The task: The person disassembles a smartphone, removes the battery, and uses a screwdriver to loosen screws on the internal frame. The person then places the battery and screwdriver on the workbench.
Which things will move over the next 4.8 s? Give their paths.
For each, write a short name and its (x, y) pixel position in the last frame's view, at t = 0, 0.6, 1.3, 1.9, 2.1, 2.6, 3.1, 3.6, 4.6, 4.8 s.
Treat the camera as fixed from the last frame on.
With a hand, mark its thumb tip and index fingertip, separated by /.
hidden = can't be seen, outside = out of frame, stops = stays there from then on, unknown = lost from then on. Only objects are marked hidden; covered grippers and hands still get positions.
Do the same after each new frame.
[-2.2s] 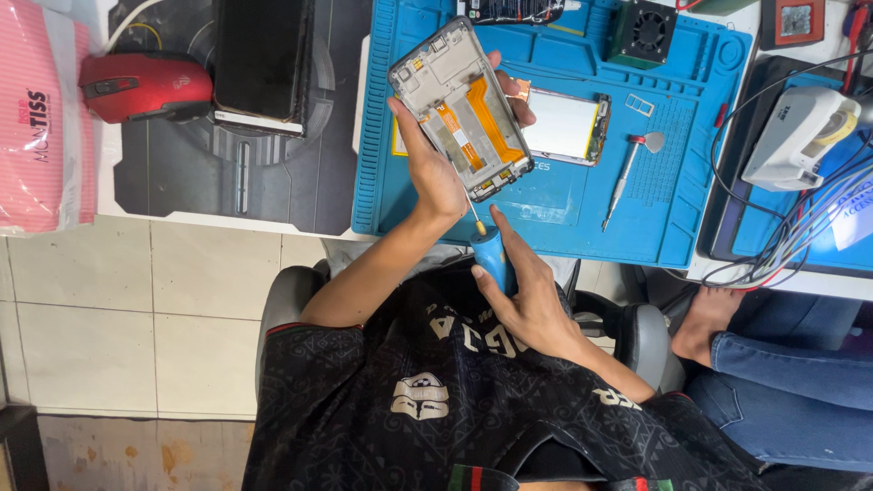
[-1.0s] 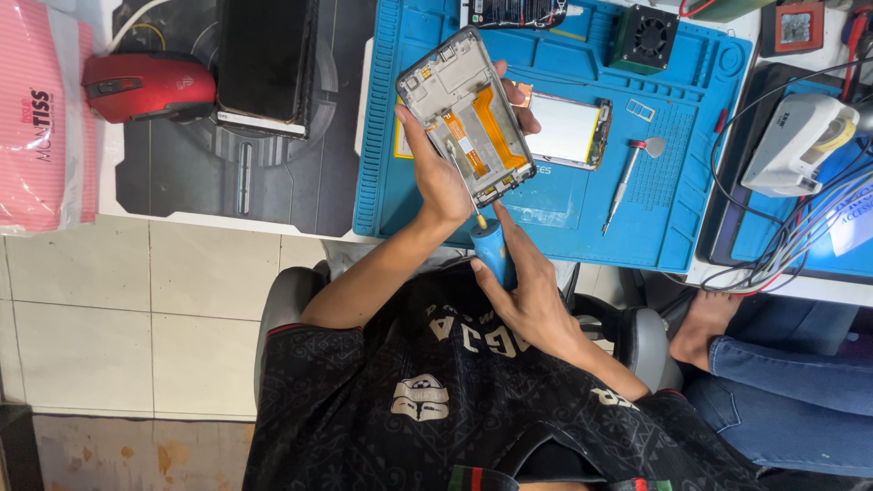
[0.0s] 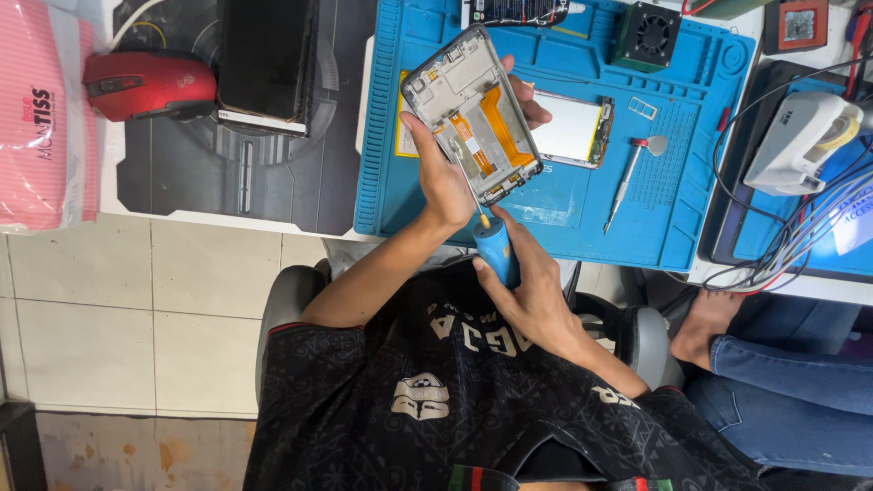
grey phone frame with orange flex cables: (472, 117) (483, 94) (538, 105) (517, 99) (519, 102) (525, 108) (525, 110) (520, 111) (564, 140) (588, 134)
blue electric rotary screwdriver tool: (495, 251) (530, 243) (613, 195) (528, 261) (529, 264) (534, 270) (534, 270) (534, 272) (599, 200) (631, 188)
left hand: (397, 123)/(504, 74) (414, 107)/(472, 42) (529, 158)/(513, 51) (516, 159)/(493, 81) (515, 162)/(495, 88) (516, 171)/(501, 91) (516, 171)/(502, 88) (518, 173)/(495, 92) (486, 217)/(523, 125) (519, 211)/(529, 109)
right hand: (478, 263)/(497, 207) (502, 244)/(533, 199) (581, 197)/(639, 135) (510, 272)/(547, 207) (510, 273)/(547, 209) (518, 285)/(549, 217) (517, 286)/(548, 216) (517, 288)/(544, 218) (561, 191)/(615, 154) (577, 181)/(648, 142)

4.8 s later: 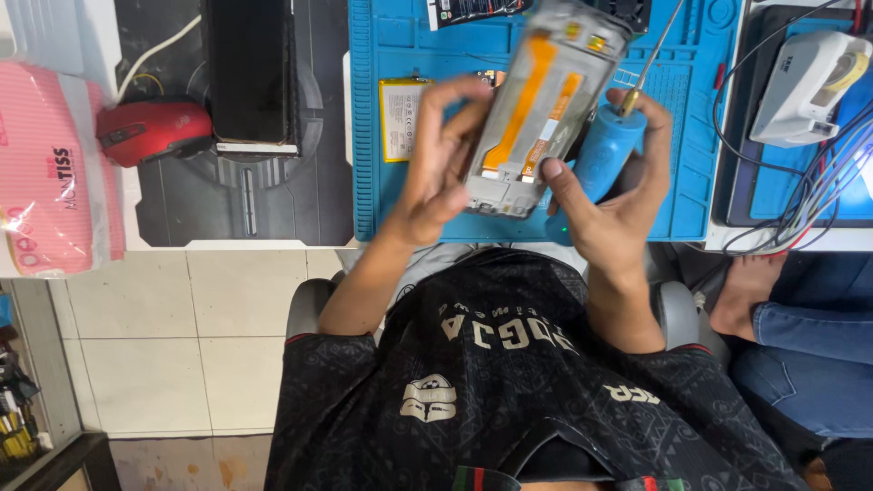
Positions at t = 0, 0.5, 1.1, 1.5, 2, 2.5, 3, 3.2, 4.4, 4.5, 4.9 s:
grey phone frame with orange flex cables: (543, 109) (481, 116) (444, 109) (448, 111) (445, 111) (451, 115) (440, 108) (443, 107) (447, 110) (448, 110) (453, 115)
blue electric rotary screwdriver tool: (602, 157) (568, 190) (527, 247) stops
left hand: (479, 198)/(478, 93) (506, 153)/(469, 90) (484, 135)/(434, 84) (487, 139)/(444, 82) (488, 143)/(442, 89) (490, 146)/(448, 93) (481, 141)/(427, 85) (484, 142)/(431, 86) (487, 145)/(441, 86) (488, 146)/(442, 86) (493, 147)/(449, 88)
right hand: (545, 158)/(613, 106) (536, 205)/(586, 131) (509, 260)/(541, 189) stops

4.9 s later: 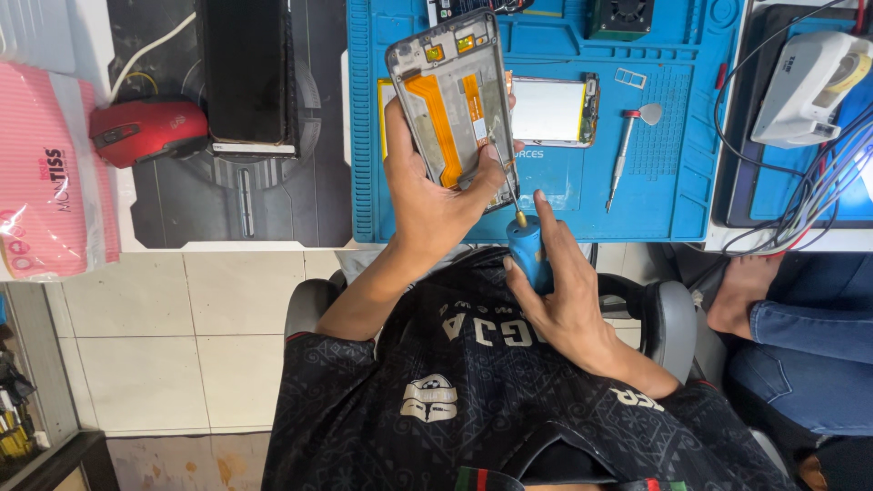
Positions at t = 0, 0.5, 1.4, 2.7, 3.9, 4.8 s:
grey phone frame with orange flex cables: (454, 116) (465, 123) (471, 124) (478, 129) (473, 142) (475, 144)
left hand: (494, 148)/(450, 88) (500, 154)/(458, 95) (505, 152)/(460, 100) (511, 151)/(468, 107) stops

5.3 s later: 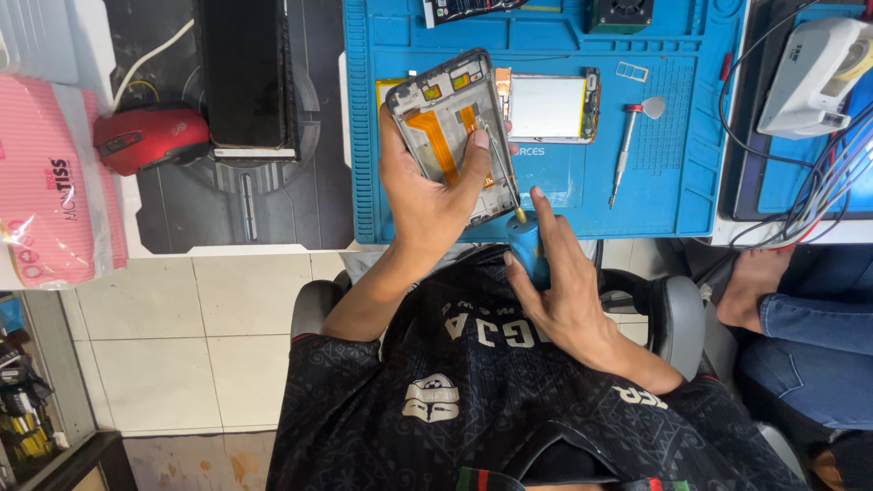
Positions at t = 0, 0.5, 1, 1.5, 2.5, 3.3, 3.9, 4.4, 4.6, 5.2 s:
grey phone frame with orange flex cables: (454, 139) (458, 145) (468, 150) (456, 142) (458, 143) (463, 145) (465, 147) (465, 151) (464, 153) (451, 146)
left hand: (481, 136)/(448, 100) (485, 143)/(452, 101) (493, 147)/(464, 109) (481, 138)/(450, 102) (485, 139)/(448, 107) (488, 145)/(454, 112) (494, 143)/(463, 109) (491, 144)/(466, 105) (490, 144)/(466, 104) (474, 135)/(447, 102)

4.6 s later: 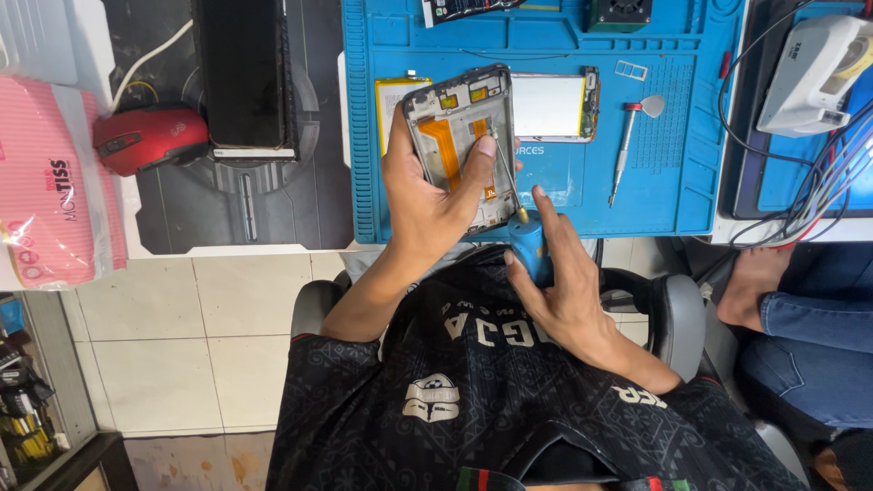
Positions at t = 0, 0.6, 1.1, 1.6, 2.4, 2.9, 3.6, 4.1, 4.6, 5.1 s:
grey phone frame with orange flex cables: (462, 151) (449, 145) (455, 148) (460, 149) (484, 203) (463, 95) (443, 101) (462, 111) (456, 107) (472, 132)
blue electric rotary screwdriver tool: (529, 245) (533, 245) (532, 241) (530, 240) (594, 144) (554, 205) (515, 261) (516, 260) (527, 259) (542, 252)
left hand: (489, 142)/(464, 103) (473, 133)/(445, 101) (480, 141)/(455, 95) (483, 142)/(456, 95) (484, 173)/(497, 133) (494, 183)/(422, 73) (464, 180)/(396, 78) (462, 192)/(413, 86) (451, 199)/(405, 77) (447, 210)/(430, 95)
right hand: (511, 255)/(543, 187) (516, 253)/(541, 188) (515, 251)/(539, 185) (513, 250)/(540, 186) (552, 150)/(589, 89) (522, 199)/(575, 140) (500, 273)/(523, 197) (501, 274)/(525, 200) (516, 271)/(522, 201) (541, 266)/(529, 197)

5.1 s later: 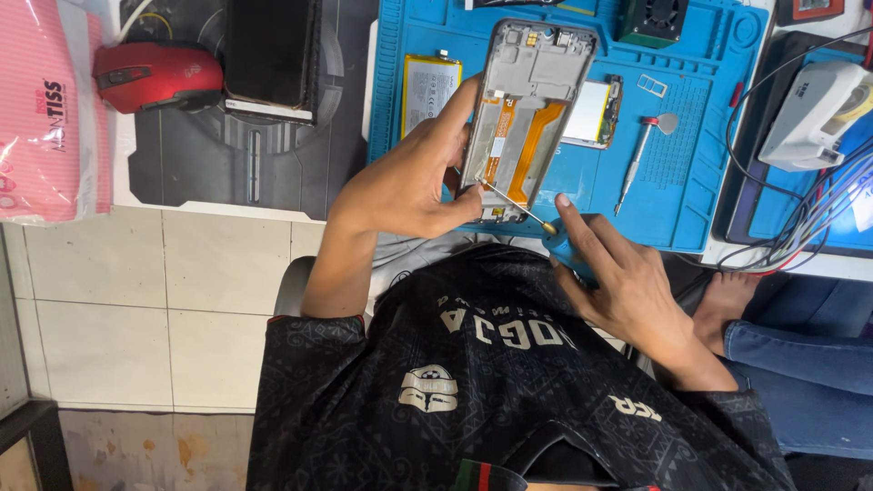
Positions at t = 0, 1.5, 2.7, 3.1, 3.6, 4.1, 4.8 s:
grey phone frame with orange flex cables: (524, 120) (526, 132) (530, 140) (548, 141) (547, 142) (550, 144) (548, 115)
blue electric rotary screwdriver tool: (566, 251) (579, 234) (620, 233) (582, 186) (596, 186) (697, 181) (671, 186)
left hand: (481, 195)/(490, 76) (492, 192)/(502, 89) (505, 187)/(502, 84) (519, 209)/(530, 125) (523, 208)/(525, 110) (527, 194)/(512, 95) (537, 162)/(521, 76)
right hand: (558, 265)/(564, 194) (565, 250)/(577, 177) (568, 239)/(616, 188) (533, 169)/(575, 153) (550, 153)/(585, 154) (618, 143)/(689, 144) (620, 170)/(659, 165)

